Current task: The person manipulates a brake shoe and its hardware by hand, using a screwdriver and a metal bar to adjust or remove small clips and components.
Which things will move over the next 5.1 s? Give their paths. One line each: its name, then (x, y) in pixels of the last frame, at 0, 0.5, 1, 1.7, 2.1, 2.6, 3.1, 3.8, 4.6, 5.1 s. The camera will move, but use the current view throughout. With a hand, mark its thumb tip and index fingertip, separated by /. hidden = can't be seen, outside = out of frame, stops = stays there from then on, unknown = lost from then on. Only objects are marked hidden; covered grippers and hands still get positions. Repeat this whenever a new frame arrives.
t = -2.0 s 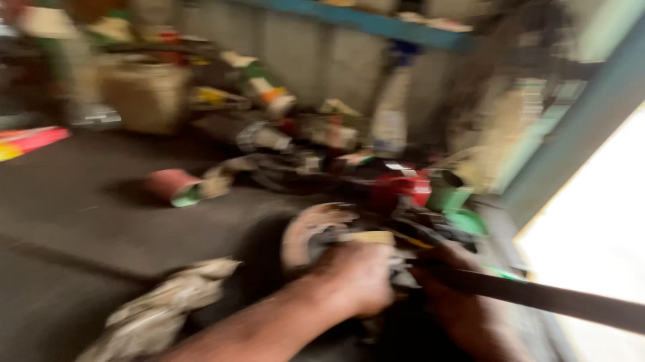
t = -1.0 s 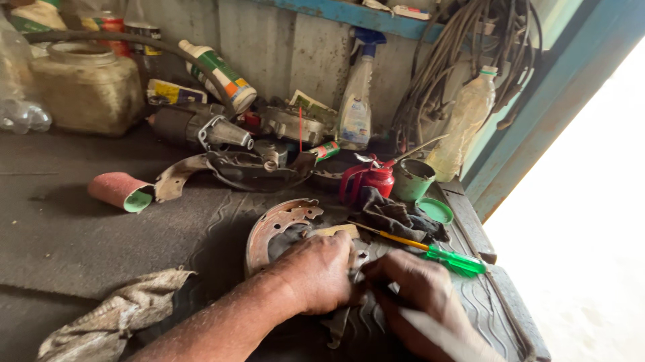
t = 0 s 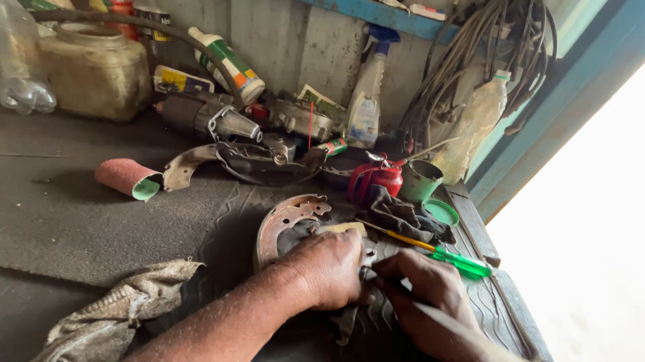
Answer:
long flat metal bar: (464, 335) (454, 334) (450, 334) (558, 238) (552, 226) (556, 224) (548, 232) (531, 215) (555, 252) (548, 281)
small steel brake lever: (361, 285) (360, 281) (360, 280) (361, 270) (361, 265) (362, 258) (357, 253) (359, 246) (363, 252) (365, 254)
left hand: (365, 298)/(347, 256) (365, 294)/(347, 252) (365, 293)/(348, 248) (366, 297)/(372, 252) (350, 285)/(361, 270) (345, 256)/(346, 251) (352, 250)/(352, 244) (353, 244)/(353, 239) (352, 251)/(358, 253) (358, 249)/(358, 251)
right hand: (376, 281)/(377, 268) (377, 288)/(371, 272) (371, 280)/(362, 261) (412, 255)/(413, 248) (414, 258)/(412, 248) (417, 256)/(415, 249) (410, 256)/(410, 246) (398, 247)/(393, 236) (391, 254)/(393, 246) (403, 266)/(400, 259)

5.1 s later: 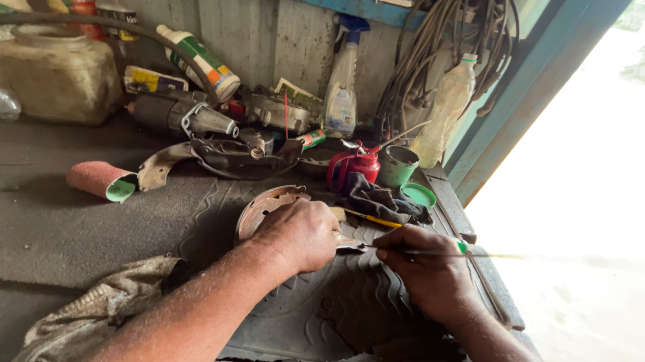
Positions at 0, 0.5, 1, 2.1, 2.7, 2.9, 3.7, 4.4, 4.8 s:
long flat metal bar: (514, 255) (496, 177) (327, 253) stops
small steel brake lever: (344, 243) (335, 236) (327, 149) (329, 112) (348, 176) (342, 199) (345, 244) (347, 240) (333, 250)
dirty beige rag: (101, 302) (101, 302) (101, 302) (89, 314) (103, 301) (221, 301) (359, 256) (422, 250) (343, 279)
left hand: (336, 239)/(337, 241) (329, 226)/(327, 223) (330, 156)/(320, 143) (326, 132)/(316, 91) (340, 188)/(338, 176) (347, 217)/(337, 191) (345, 260)/(345, 248) (349, 238)/(340, 238) (355, 191)/(363, 232)
right hand: (381, 253)/(378, 246) (406, 257)/(400, 243) (371, 280)/(369, 269) (266, 289)/(257, 271) (175, 322)/(166, 302) outside/(224, 346) (364, 266)/(354, 248) (445, 205)/(434, 208) (357, 254)/(351, 229)

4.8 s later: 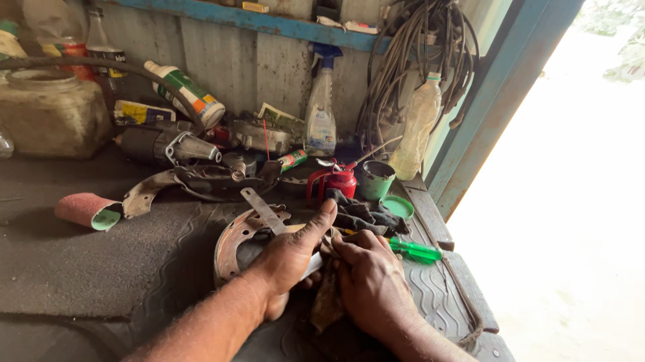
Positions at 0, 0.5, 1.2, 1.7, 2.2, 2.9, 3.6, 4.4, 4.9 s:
small steel brake lever: (313, 263) (335, 241) (330, 244) (336, 245) (362, 258) (355, 258) (331, 265) (340, 261) (339, 274)
dirty beige rag: (329, 292) (310, 312) (415, 260) (365, 253) (383, 262) (370, 266) (418, 247) (375, 260) (387, 251)
left hand: (329, 207)/(342, 245) (326, 199)/(342, 243) (313, 252)/(325, 237) (320, 247)/(334, 232) (355, 265)/(370, 242) (362, 274)/(370, 282) (343, 254)/(351, 263) (349, 269)/(349, 285) (351, 264)/(360, 283)
right hand: (338, 266)/(332, 243) (319, 296)/(302, 280) (430, 224)/(414, 215) (372, 256)/(369, 242) (392, 239)/(394, 233) (377, 263)/(377, 248) (452, 216)/(442, 200) (365, 248)/(356, 237) (396, 220)/(387, 215)

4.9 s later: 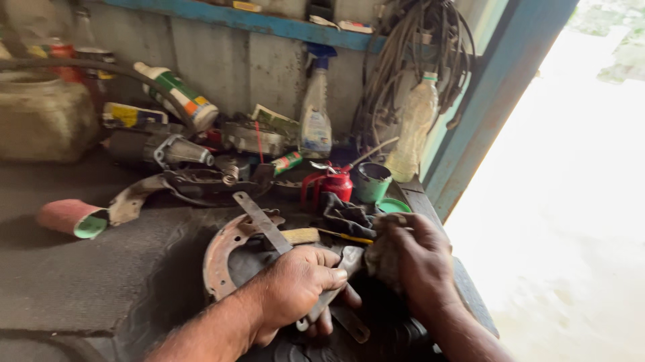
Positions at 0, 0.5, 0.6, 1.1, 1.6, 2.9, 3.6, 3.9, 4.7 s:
rusty curved brake shoe: (217, 253) (217, 253) (217, 253) (217, 253) (218, 267) (259, 294) (280, 284) (289, 290) (330, 244)
small steel brake lever: (333, 286) (291, 221) (273, 237) (308, 286) stops
dirty beige rag: (383, 259) (387, 249) (400, 246) (375, 251) (340, 268) (406, 282) (369, 284) (361, 296) (368, 288)
left hand: (346, 274)/(355, 293) (306, 226)/(310, 232) (285, 227)/(296, 234) (255, 201)/(252, 213) (240, 232)/(230, 236) (302, 246)/(303, 256) (303, 256)/(320, 268) (313, 270)/(325, 280) (315, 233)/(347, 228)
right hand: (391, 226)/(382, 221) (391, 225)/(389, 220) (402, 220)/(400, 220) (368, 248)/(375, 243) (333, 280)/(353, 264) (336, 279)/(315, 259) (362, 255)/(358, 221) (354, 252)/(338, 244) (374, 239)/(356, 245)

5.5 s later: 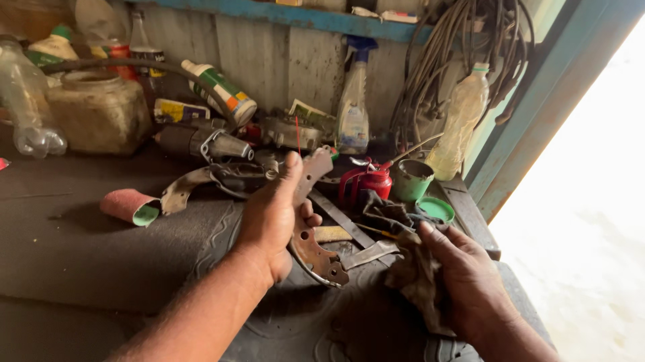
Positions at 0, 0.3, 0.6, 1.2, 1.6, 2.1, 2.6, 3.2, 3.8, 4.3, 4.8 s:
rusty curved brake shoe: (301, 231) (307, 238) (304, 235) (285, 232) (298, 245) (285, 236) (283, 241) (284, 242) (288, 245) (284, 233) (278, 232)
dirty beige rag: (415, 277) (374, 290) (326, 295) (416, 292) (397, 290) (417, 303) (401, 291) stops
wooden-handled brush: (332, 233) (332, 233) (332, 233) (332, 233) (332, 233) (332, 233) (316, 241) (347, 270) (328, 303) (311, 285) (295, 261)
left hand: (291, 159)/(309, 178) (300, 162)/(320, 179) (292, 161)/(313, 179) (283, 153)/(297, 176) (304, 172)/(317, 194) (291, 163)/(300, 187) (289, 165)/(300, 196) (286, 166)/(299, 197) (289, 172)/(301, 199) (280, 165)/(289, 194) (280, 164)/(292, 194)
right hand: (426, 228)/(415, 237) (376, 262)/(379, 233) (343, 302)/(311, 267) (423, 289)/(404, 285) (392, 271)/(372, 256) (417, 261)/(414, 240) (328, 255)/(321, 233) (350, 242)/(338, 235) (317, 278)/(334, 271) (297, 264)/(317, 254) (295, 242)/(310, 231)

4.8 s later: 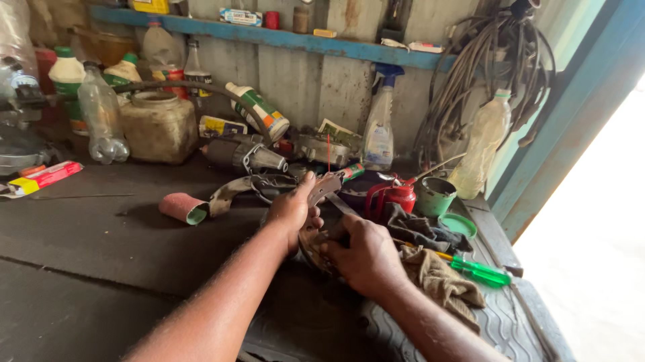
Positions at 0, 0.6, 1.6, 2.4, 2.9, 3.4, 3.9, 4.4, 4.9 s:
rusty curved brake shoe: (308, 236) (311, 234) (306, 230) (292, 223) (296, 230) (305, 234) (301, 235) (308, 232) (303, 237)
wooden-handled brush: (331, 256) (333, 259) (326, 251) (397, 213) (342, 234) (323, 254) (320, 251) (327, 252) (322, 250)
left hand: (313, 174)/(322, 202) (313, 172)/(322, 197) (307, 169)/(315, 195) (287, 156)/(301, 175) (299, 164)/(310, 186) (305, 172)/(314, 192) stops
right hand: (327, 244)/(340, 236) (333, 260)/(347, 252) (325, 256)/(344, 248) (411, 218)/(399, 198) (348, 236)/(343, 230) (324, 256)/(338, 253) (320, 253)/(340, 251) (321, 255)/(339, 252) (327, 249)/(345, 249)

